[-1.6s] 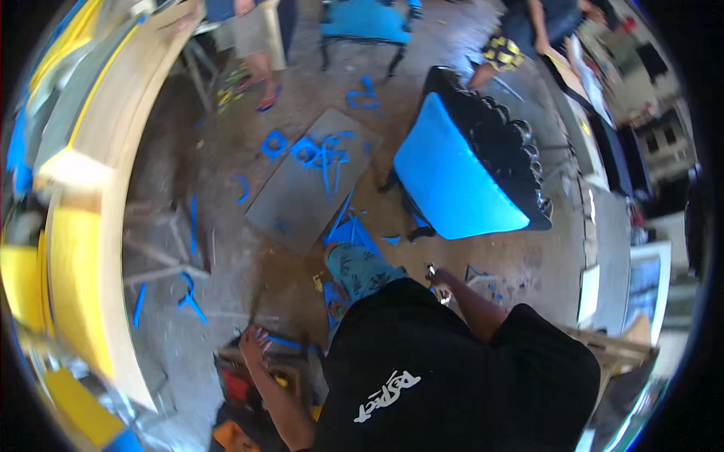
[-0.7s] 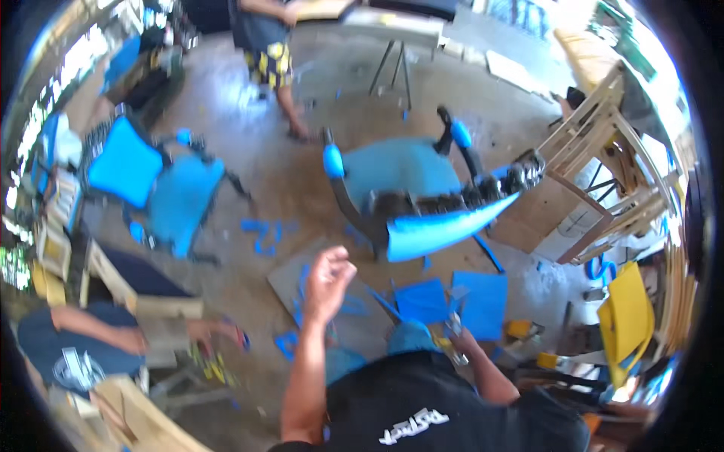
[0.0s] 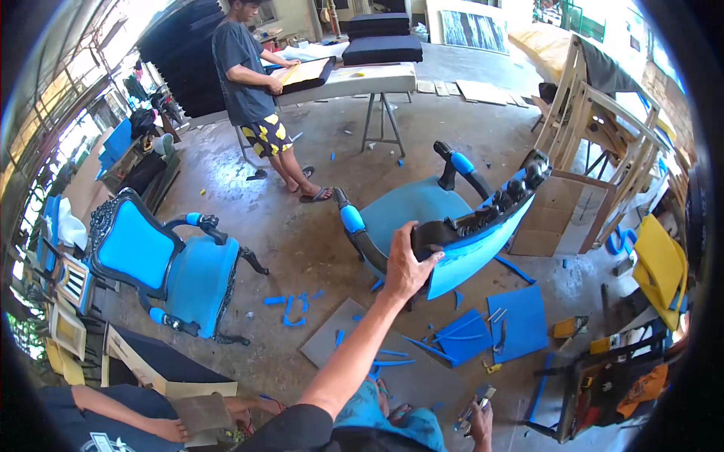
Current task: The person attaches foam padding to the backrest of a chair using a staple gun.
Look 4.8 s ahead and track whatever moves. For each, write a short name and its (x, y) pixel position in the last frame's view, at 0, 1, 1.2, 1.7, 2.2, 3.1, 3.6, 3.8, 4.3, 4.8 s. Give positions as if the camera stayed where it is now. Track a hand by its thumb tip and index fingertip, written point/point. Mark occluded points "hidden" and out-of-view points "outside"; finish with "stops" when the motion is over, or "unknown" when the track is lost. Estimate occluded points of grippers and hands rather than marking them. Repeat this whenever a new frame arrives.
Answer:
chrome staple gun: (474, 410) (457, 361) (460, 334) (457, 275) (454, 274) (447, 266) (461, 272) (458, 269) stops
black carved armchair with blue foam padding: (452, 232) (442, 244) (442, 243) (454, 217) (454, 216) (449, 215) (442, 222) stops
left hand: (441, 254)/(415, 223) (437, 223)/(420, 188) (436, 234)/(414, 198) (436, 254)/(411, 209) (435, 253)/(410, 208) (427, 245)/(407, 213) (430, 247)/(407, 210) (428, 248)/(410, 215) (430, 248)/(403, 210) (429, 249)/(398, 207)
right hand: (473, 403)/(474, 399) (454, 366)/(455, 361) (451, 343)/(453, 337) (440, 287)/(452, 283) (436, 286)/(449, 278) (437, 275)/(446, 274) (444, 285)/(456, 283) (442, 283)/(453, 281) (443, 282)/(455, 279) (442, 278)/(453, 269)

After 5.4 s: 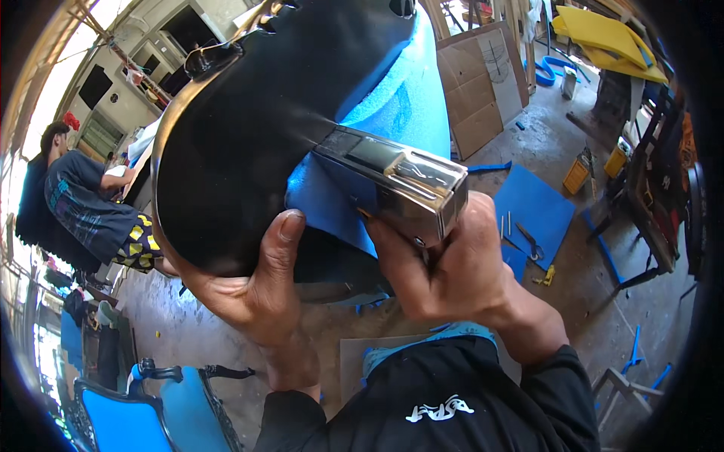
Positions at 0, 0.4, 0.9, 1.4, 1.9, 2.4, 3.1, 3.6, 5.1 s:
chrome staple gun: (390, 183) (409, 201) (387, 200) (383, 194) (435, 186) (412, 173) (402, 162) (401, 156) (389, 182)
black carved armchair with blue foam padding: (322, 158) (326, 159) (323, 155) (319, 154) (337, 146) (329, 143) (327, 140) (334, 135) (325, 138)
left hand: (294, 205)/(171, 175) (280, 207)/(168, 173) (294, 205)/(173, 172) (290, 211)/(186, 166) (271, 215)/(194, 175) (259, 220)/(181, 183) (270, 220)/(183, 184) (274, 212)/(190, 182) (262, 223)/(184, 181)
right hand: (372, 238)/(391, 211) (395, 261)/(421, 239) (381, 265)/(403, 236) (368, 243)/(385, 217) (421, 241)/(455, 229) (407, 228)/(438, 218) (403, 215)/(393, 183) (396, 203)/(412, 192) (375, 230)/(401, 211)

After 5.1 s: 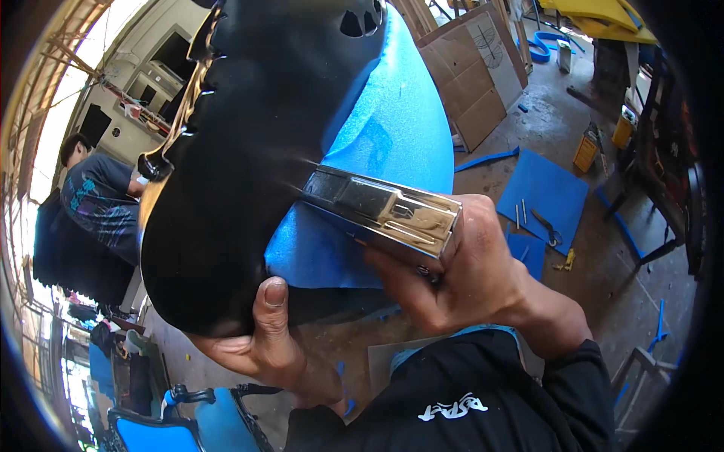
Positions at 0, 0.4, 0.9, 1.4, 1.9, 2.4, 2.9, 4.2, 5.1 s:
chrome staple gun: (382, 215) (474, 246) (497, 228) (509, 189) (565, 214) (533, 182) (475, 164) (432, 129) (435, 118)
black carved armchair with blue foam padding: (311, 175) (323, 160) (354, 126) (285, 145) (259, 273) (357, 117) (383, 96) (361, 98) (367, 86)
left hand: (262, 272)/(182, 240) (249, 262)/(149, 233) (261, 214)/(148, 118) (267, 156)/(178, 111) (262, 123)/(212, 102) (276, 187)/(175, 98) (363, 141)/(362, 104) (368, 143)/(357, 107) (371, 104)/(359, 89)
right hand: (373, 265)/(398, 243) (462, 288)/(451, 256) (496, 252)/(481, 232) (525, 198)/(502, 180) (612, 211)/(580, 187) (524, 210)/(508, 176) (479, 202)/(485, 188) (449, 163)/(458, 148) (458, 153)/(463, 140)

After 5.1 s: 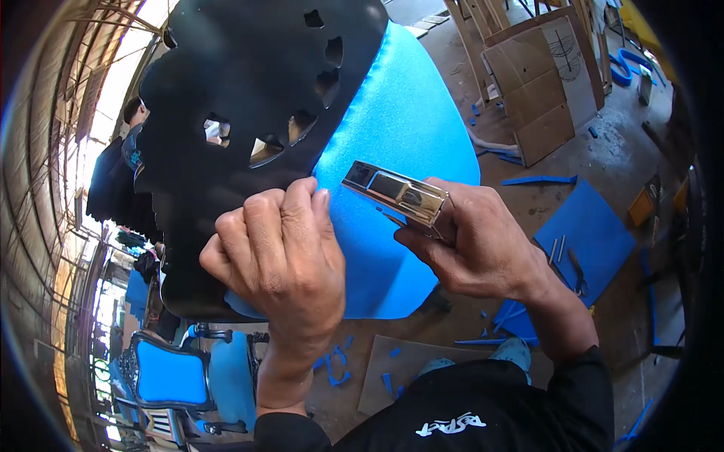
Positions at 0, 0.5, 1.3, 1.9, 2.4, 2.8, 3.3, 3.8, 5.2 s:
chrome staple gun: (397, 199) (382, 201) (395, 236) (404, 241) (381, 247) (395, 242) (397, 250) (406, 242) (364, 227)
black carved armchair with blue foam padding: (317, 175) (311, 186) (306, 198) (306, 205) (294, 218) (282, 222) (276, 231) (293, 217) (300, 205)
left hand: (318, 193)/(306, 181) (296, 239)/(284, 213) (299, 243)/(288, 223) (273, 226)/(254, 226) (251, 222)/(194, 195) (253, 244)/(183, 195) (241, 259)/(188, 214) (292, 239)/(263, 226) (292, 230)/(276, 231)
right hand: (406, 241)/(421, 227) (392, 242)/(409, 224) (394, 272)/(407, 256) (399, 278)/(417, 266) (379, 283)/(395, 270) (391, 278)/(408, 266) (389, 289)/(396, 275) (395, 283)/(413, 273) (372, 265)/(386, 246)

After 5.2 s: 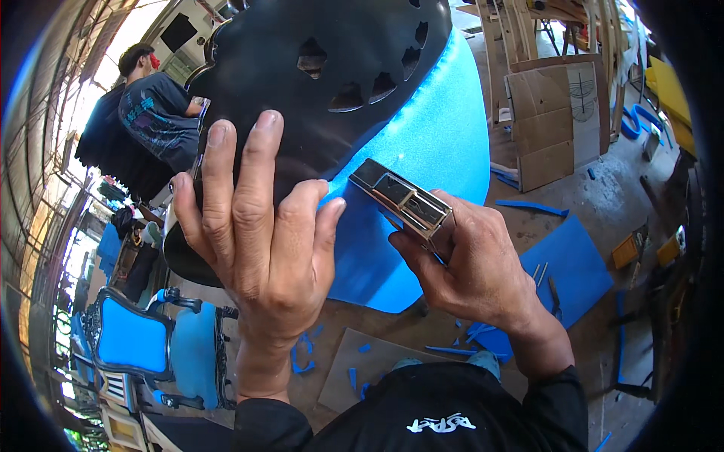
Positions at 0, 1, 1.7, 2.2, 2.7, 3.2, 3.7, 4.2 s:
chrome staple gun: (403, 207) (397, 215) (391, 208) (389, 200) (399, 226) (383, 219) (373, 217) (376, 211)
left hand: (336, 194)/(317, 192) (338, 187)/(323, 189) (309, 194)/(204, 105) (305, 179)/(210, 96) (321, 201)/(215, 98) (298, 197)/(215, 98) (285, 193)/(210, 97) (292, 190)/(215, 92)
right hand: (403, 247)/(422, 229) (398, 251)/(404, 228) (393, 243)/(397, 226) (386, 238)/(406, 226) (399, 265)/(402, 245) (380, 257)/(386, 237) (370, 254)/(387, 251) (369, 248)/(388, 240)

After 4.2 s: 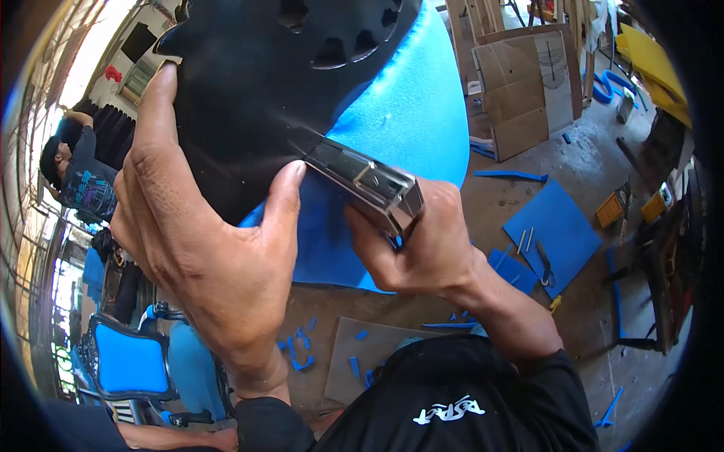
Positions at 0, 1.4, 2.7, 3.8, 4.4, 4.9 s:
chrome staple gun: (362, 183) (354, 204) (353, 212) (427, 151) (456, 162) (403, 142)
black carved armchair with blue foam padding: (326, 138) (307, 150) (303, 157) (349, 123) (363, 113) (352, 107)
left hand: (271, 169)/(183, 61) (261, 203)/(168, 112) (265, 209)/(185, 109) (283, 173)/(164, 103) (363, 133)/(353, 121) (352, 123)/(340, 126)
right hand: (359, 224)/(379, 213) (348, 245)/(376, 239) (345, 248)/(368, 240) (421, 208)/(448, 187) (452, 207)/(469, 197) (414, 189)/(438, 169)

